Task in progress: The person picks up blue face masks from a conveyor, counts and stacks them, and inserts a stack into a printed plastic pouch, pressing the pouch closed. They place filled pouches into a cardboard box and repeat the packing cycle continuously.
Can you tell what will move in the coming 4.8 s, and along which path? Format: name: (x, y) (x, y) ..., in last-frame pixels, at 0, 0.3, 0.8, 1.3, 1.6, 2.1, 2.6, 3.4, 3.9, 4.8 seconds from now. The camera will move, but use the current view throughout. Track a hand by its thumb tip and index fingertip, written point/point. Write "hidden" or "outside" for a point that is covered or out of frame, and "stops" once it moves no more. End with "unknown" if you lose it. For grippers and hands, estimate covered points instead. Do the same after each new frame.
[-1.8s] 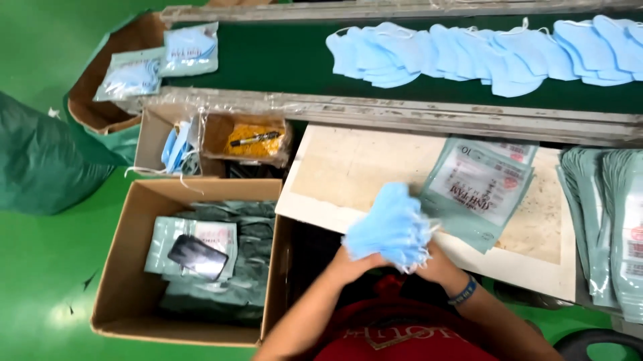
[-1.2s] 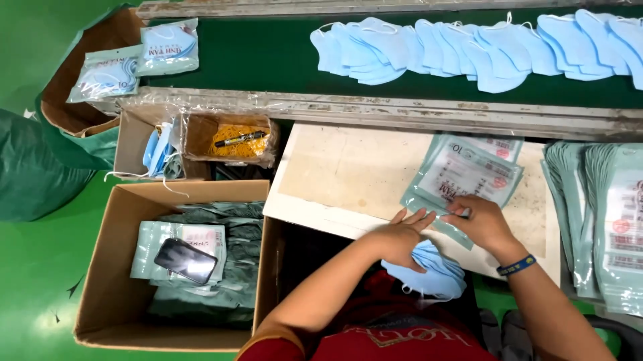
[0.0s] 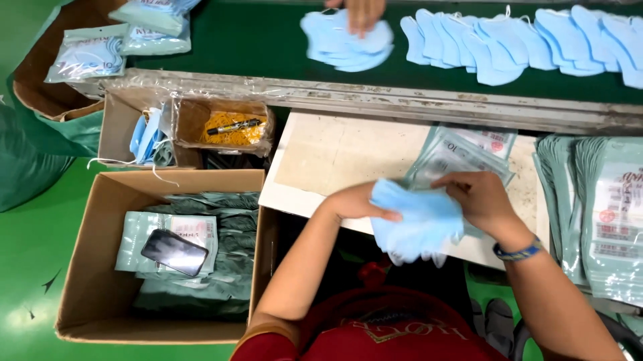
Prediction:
stack of blue face masks: (415, 221) (398, 213) (416, 193) (419, 258) (415, 258) (316, 122) (185, 24) stops
printed plastic pouch: (457, 172) (464, 190) (430, 195) (418, 249) (416, 249) (303, 111) (181, 30) stops
stack of blue face masks: (464, 45) (464, 45) (464, 45) (464, 45) (464, 45) (464, 45) (368, 61) (354, 179) (367, 214) (410, 261)
left hand: (398, 225)/(408, 205) (404, 205)/(402, 186) (396, 211)/(409, 208) (399, 235)/(393, 219) (402, 236)/(397, 229) (254, 121)/(247, 116) (343, 52)/(310, 60) (351, 200)/(340, 152) (357, 216)/(351, 192) (407, 266)/(415, 232)
right hand: (450, 186)/(440, 181) (427, 200)/(421, 187) (400, 228)/(400, 223) (421, 234)/(421, 231) (424, 234)/(426, 232) (402, 124)/(405, 99) (386, 90)/(419, 70) (369, 204)/(365, 167) (369, 221)/(371, 201) (431, 219)/(438, 207)

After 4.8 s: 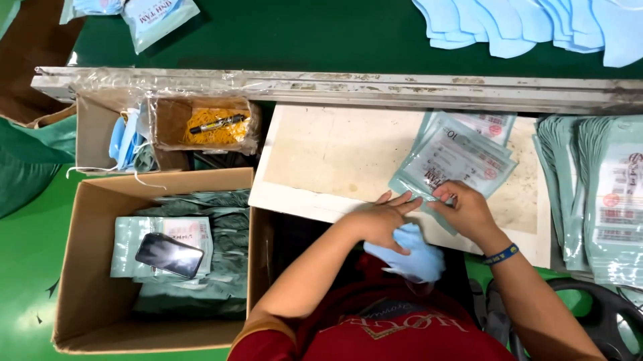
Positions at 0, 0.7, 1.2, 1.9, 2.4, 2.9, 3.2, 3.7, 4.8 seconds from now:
stack of blue face masks: (410, 255) (400, 217) (394, 186) (411, 262) (400, 260) (172, 13) stops
printed plastic pouch: (454, 170) (441, 171) (441, 186) (406, 253) (400, 252) (182, 15) stops
stack of blue face masks: (474, 22) (474, 22) (474, 22) (474, 22) (474, 22) (474, 22) (368, 11) (379, 55) (390, 197)
left hand: (407, 258)/(415, 222) (392, 218)/(398, 200) (392, 193)/(394, 185) (392, 264)/(396, 250) (388, 238)/(383, 232) (276, 98)/(276, 97) (332, 13)/(306, 33) (379, 91)/(362, 44) (357, 249)/(348, 176)
right hand: (430, 207)/(437, 194) (444, 183)/(431, 177) (397, 210)/(397, 180) (416, 246)/(413, 237) (421, 226)/(423, 223) (394, 68)/(403, 41) (394, 56)/(416, 35) (409, 84)/(409, 64) (380, 217)/(374, 194)

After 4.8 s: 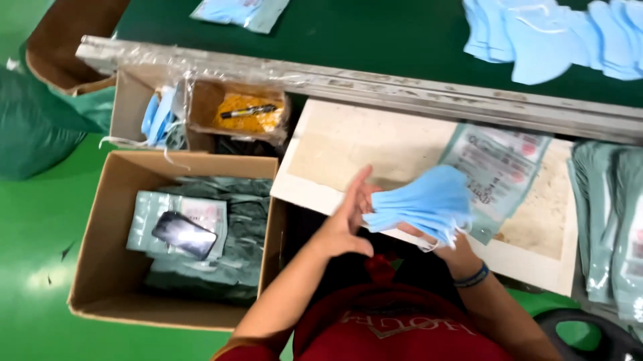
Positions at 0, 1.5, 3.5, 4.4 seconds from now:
stack of blue face masks: (422, 206) (433, 264) hidden hidden
left hand: (382, 253)/(379, 179) (408, 257)/(424, 244) unknown
right hand: (403, 224)/(399, 201) (458, 187)/(447, 178) unknown

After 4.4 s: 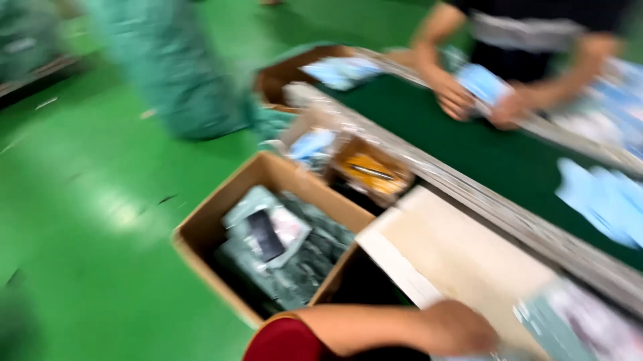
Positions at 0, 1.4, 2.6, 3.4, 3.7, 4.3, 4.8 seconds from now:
stack of blue face masks: (601, 201) (548, 232) (444, 328) (478, 321) (455, 343) outside (485, 356)
printed plastic pouch: hidden hidden (571, 316) (571, 316) (571, 316) (551, 319) (550, 321)
left hand: (487, 346)/(484, 345) (553, 250)/(559, 203) (435, 333)/(451, 292) (455, 340)/(468, 260) (440, 327)/(449, 313) outside/(484, 345) (474, 343)/(489, 331)
right hand: (544, 341)/(543, 327) (554, 242)/(571, 227) (446, 341)/(457, 322) (456, 347)/(464, 313) (498, 355)/(506, 326) (525, 343)/(529, 339) (535, 338)/(524, 328)

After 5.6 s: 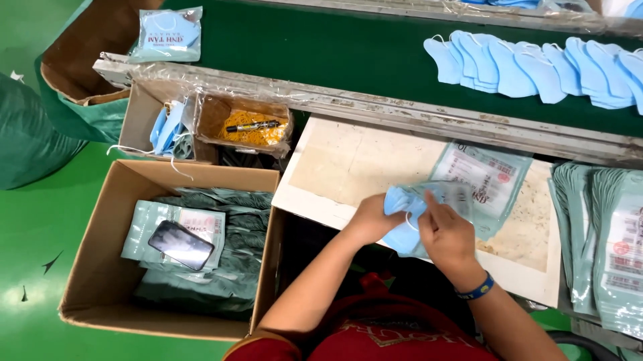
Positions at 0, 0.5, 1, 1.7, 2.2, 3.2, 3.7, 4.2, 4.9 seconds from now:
stack of blue face masks: (410, 216) (421, 225) (425, 200) (436, 263) (431, 261) (395, 197) (256, 27) stops
printed plastic pouch: (442, 206) (434, 201) (473, 186) (435, 254) (430, 252) (394, 193) (249, 32) stops
stack of blue face masks: (494, 66) (494, 66) (494, 66) (494, 66) (494, 66) (494, 66) (391, 73) (414, 87) (378, 202)
left hand: (406, 216)/(406, 208) (411, 232)/(406, 215) (406, 213)/(418, 206) (411, 247)/(411, 233) (418, 249)/(411, 228) (359, 175)/(363, 168) (347, 62)/(318, 70) (411, 104)/(385, 58) (378, 228)/(369, 185)
right hand: (425, 214)/(427, 193) (419, 207)/(435, 197) (422, 211)/(425, 187) (434, 247)/(428, 235) (436, 245)/(433, 236) (415, 167)/(416, 154) (421, 104)/(439, 85) (448, 97)/(471, 78) (378, 226)/(388, 181)

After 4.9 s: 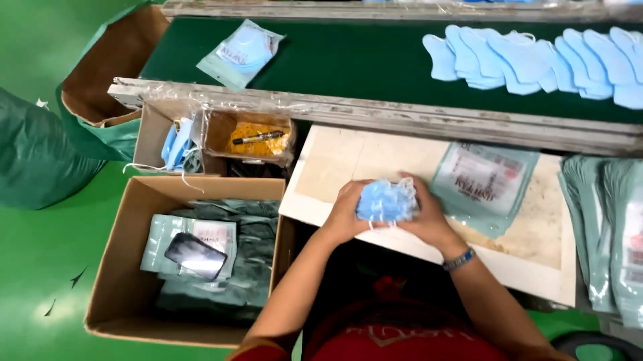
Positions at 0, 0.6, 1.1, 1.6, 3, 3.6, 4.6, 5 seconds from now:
stack of blue face masks: (387, 202) (403, 219) (404, 260) (436, 272) (417, 198) (411, 211) (424, 272) (401, 226)
printed plastic pouch: (482, 186) (482, 186) (482, 186) (473, 183) (476, 191) (432, 199) (419, 256) (402, 218)
left hand: (387, 228)/(376, 186) (390, 217)/(393, 200) (376, 270)/(388, 242) (429, 276)/(424, 252) (419, 196)/(415, 192) (408, 235)/(410, 225) (419, 253)/(416, 246) (368, 211)/(373, 208)
right hand: (388, 226)/(395, 180) (407, 217)/(409, 204) (446, 226)/(430, 213) (456, 222)/(457, 213) (424, 208)/(426, 187) (414, 241)/(406, 214) (430, 249)/(431, 246) (446, 207)/(450, 185)

